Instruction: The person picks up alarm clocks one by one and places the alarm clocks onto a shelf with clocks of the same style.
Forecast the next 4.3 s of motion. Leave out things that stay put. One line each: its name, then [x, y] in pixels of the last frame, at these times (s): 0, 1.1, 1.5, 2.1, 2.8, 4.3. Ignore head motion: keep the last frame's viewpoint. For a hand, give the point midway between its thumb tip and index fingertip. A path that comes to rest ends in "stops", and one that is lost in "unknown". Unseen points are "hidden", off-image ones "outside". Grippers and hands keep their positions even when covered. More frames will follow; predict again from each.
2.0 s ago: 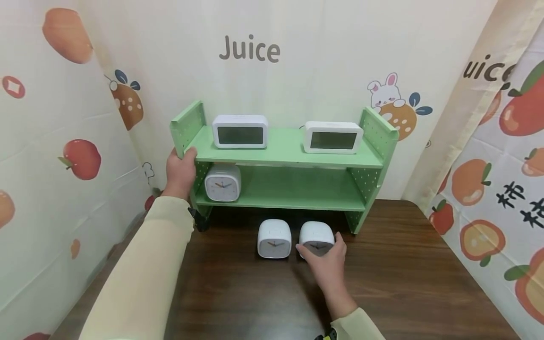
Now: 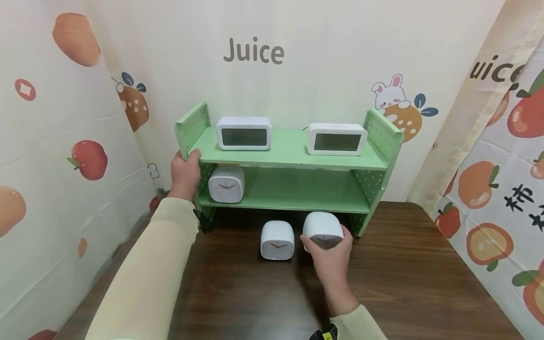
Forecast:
white rounded square analog alarm clock: [323, 232] [306, 198] [297, 191] [284, 187] stops
right hand: [323, 231] [306, 195] [298, 187] [284, 182] [281, 181] [297, 215]

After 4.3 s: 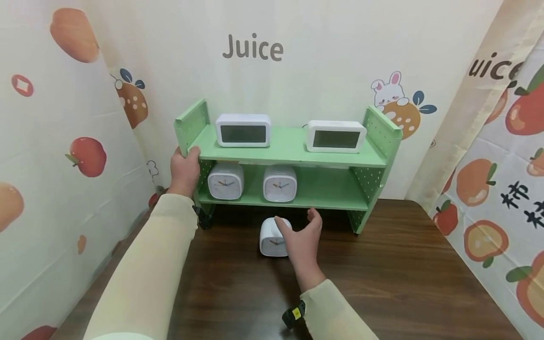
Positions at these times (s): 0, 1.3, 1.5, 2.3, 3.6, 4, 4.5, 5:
white rounded square analog alarm clock: [274, 237] [276, 234] [275, 234] [277, 231] [317, 222] [330, 212] [330, 199] [343, 186]
right hand: [296, 212] [275, 232] [274, 232] [275, 230] [317, 217] [333, 207] [333, 193] [346, 178]

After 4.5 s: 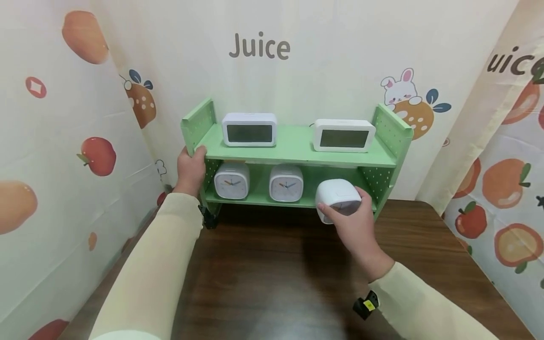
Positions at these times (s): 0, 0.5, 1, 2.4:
white rounded square analog alarm clock: [337, 200] [351, 187] stops
right hand: [341, 194] [354, 178] stops

